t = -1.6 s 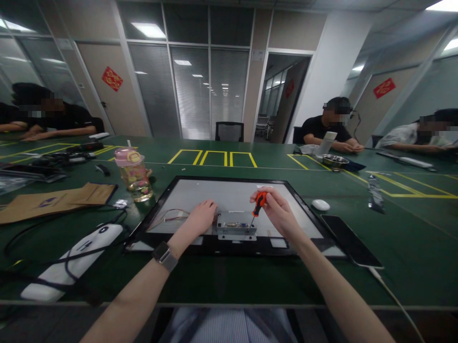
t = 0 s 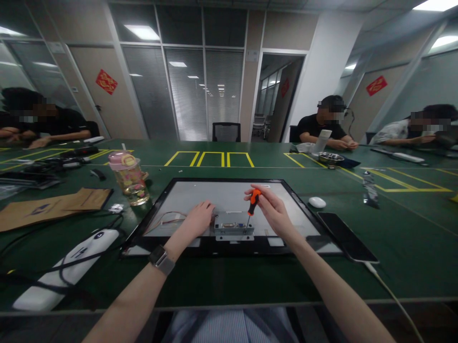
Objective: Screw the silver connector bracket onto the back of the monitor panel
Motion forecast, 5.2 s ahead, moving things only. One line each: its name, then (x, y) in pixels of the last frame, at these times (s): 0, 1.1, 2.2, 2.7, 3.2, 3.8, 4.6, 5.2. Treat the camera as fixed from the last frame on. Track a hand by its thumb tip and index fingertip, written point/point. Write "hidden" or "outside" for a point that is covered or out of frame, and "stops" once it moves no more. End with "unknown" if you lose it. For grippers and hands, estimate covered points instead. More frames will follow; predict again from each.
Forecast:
right hand: (259, 196)/(252, 188) (263, 197)/(259, 198) (256, 199)/(254, 192) (256, 200)/(253, 192) (257, 199)/(253, 192) (261, 198)/(253, 189) (258, 199)/(252, 192) (259, 196)/(256, 190)

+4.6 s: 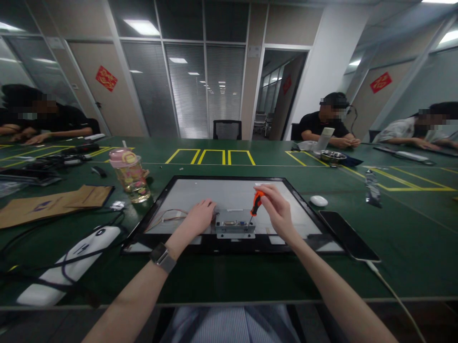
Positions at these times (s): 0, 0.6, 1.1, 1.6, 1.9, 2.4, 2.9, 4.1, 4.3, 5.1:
right hand: (260, 197)/(254, 190) (261, 194)/(258, 188) (266, 191)/(258, 188) (266, 191)/(257, 188) (259, 196)/(256, 190) (257, 198)/(255, 192) (259, 196)/(256, 193) (268, 191)/(263, 193) stops

